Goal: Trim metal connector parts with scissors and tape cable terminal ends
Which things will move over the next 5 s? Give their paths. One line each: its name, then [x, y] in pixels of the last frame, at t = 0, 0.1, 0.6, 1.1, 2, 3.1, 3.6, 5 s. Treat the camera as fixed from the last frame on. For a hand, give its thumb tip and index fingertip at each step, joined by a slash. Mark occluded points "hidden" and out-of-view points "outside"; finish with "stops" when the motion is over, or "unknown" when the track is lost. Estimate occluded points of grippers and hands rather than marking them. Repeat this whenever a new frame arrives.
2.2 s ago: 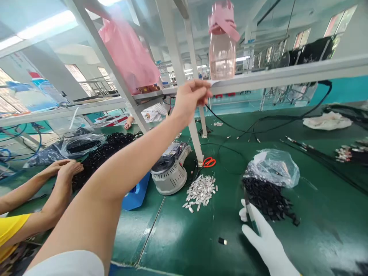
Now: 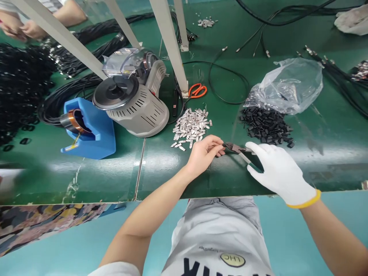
right hand: [252, 164]/[248, 146] [252, 165]/[248, 146] [253, 167]/[248, 148] [255, 166]/[247, 152] [254, 167]/[248, 152] [251, 168]/[244, 154] [253, 168]/[247, 160] [254, 173]/[248, 155]

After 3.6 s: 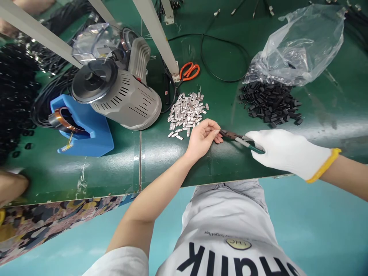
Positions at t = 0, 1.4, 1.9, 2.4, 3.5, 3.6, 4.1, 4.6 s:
left hand: [224, 129]/[219, 130] [224, 128]/[219, 130] [225, 131]/[221, 132] [224, 130]/[221, 129] [217, 130]/[216, 138] [217, 131]/[216, 138] [218, 134]/[217, 141] [220, 133]/[221, 141]

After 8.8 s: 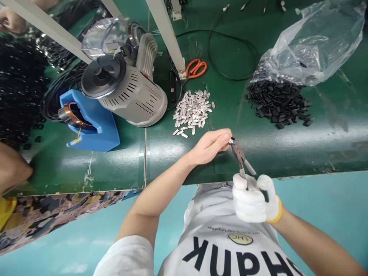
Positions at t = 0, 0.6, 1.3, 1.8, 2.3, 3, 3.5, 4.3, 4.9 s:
green-handled cutting pliers: [242, 163] [233, 154] [237, 148] [293, 122] [273, 127] [257, 138] stops
small black connector with metal tip: [232, 140] [222, 135] hidden hidden hidden hidden hidden hidden hidden
small black connector with metal tip: hidden hidden hidden hidden hidden hidden hidden [262, 123] [232, 138]
left hand: [230, 134]/[223, 147] [218, 126]/[216, 140] [200, 108]/[211, 117] [197, 108]/[200, 103] [185, 104]/[184, 98] [323, 39]/[329, 46] [328, 54]/[321, 56] [266, 124]/[260, 121] [233, 139]/[232, 138]
right hand: [259, 183]/[244, 185] [249, 178]/[231, 174] [251, 166]/[234, 169] [295, 140]/[310, 122] [278, 143]/[290, 121] [367, 107]/[355, 100] [367, 101]/[351, 99] [335, 121]/[327, 114] [193, 65]/[188, 63]

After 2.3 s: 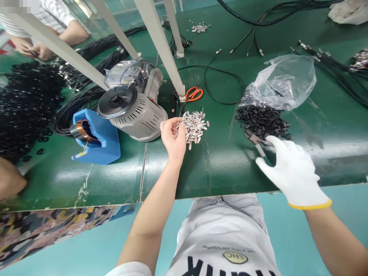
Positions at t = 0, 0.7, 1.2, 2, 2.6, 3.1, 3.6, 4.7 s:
green-handled cutting pliers: [260, 144] [247, 153] [247, 153] [247, 153] [247, 153] [247, 153] [249, 153] [232, 139]
orange-handled scissors: [193, 95] [193, 95] [193, 95] [193, 95] [190, 96] [204, 99] [265, 144] [247, 133]
small black connector with metal tip: hidden hidden hidden [246, 142] [222, 154] [220, 153] hidden hidden
left hand: [183, 125]/[183, 120] [286, 81]/[291, 86] [296, 88]/[292, 89] [249, 142]/[244, 139] [222, 154]/[222, 153] [220, 155]/[221, 154] [234, 162]/[239, 164] [221, 143]/[223, 143]
right hand: [262, 158]/[270, 140] [324, 130]/[315, 125] [324, 126]/[314, 123] [302, 141]/[295, 135] [192, 94]/[187, 92] [204, 98]/[204, 94] [265, 153]/[263, 152] [246, 144]/[247, 138]

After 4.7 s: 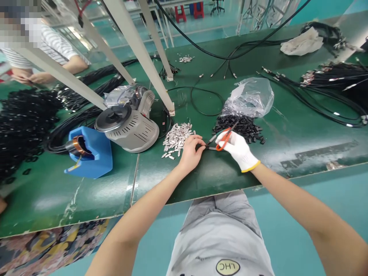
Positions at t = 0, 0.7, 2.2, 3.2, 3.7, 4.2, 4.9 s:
orange-handled scissors: [226, 137] [220, 132] [215, 152] stops
left hand: [202, 146]/[204, 146] [196, 132]/[194, 131] [195, 136]/[194, 135] [195, 136]/[194, 136] stops
right hand: [219, 144]/[221, 139] [209, 130]/[207, 129] [204, 148]/[214, 141] [205, 147]/[217, 145] [207, 149]/[218, 146] [206, 147]/[218, 143] [207, 149]/[218, 146]

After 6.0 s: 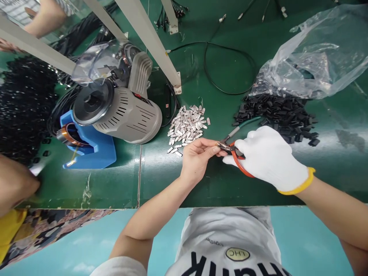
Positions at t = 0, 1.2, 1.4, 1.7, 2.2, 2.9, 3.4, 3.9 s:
orange-handled scissors: [235, 153] [237, 155] [236, 155] [236, 158] [235, 156] hidden hidden [243, 148]
left hand: [222, 148]/[218, 146] [224, 149]/[220, 147] [223, 150]/[218, 148] [226, 152]/[221, 150] [227, 151]/[220, 151] [223, 155]/[220, 151] [223, 152]/[219, 148] [214, 147]/[211, 143]
right hand: [230, 156]/[248, 155] [230, 161]/[249, 160] [228, 163]/[248, 159] [227, 165]/[246, 158] [230, 161]/[250, 159] unknown

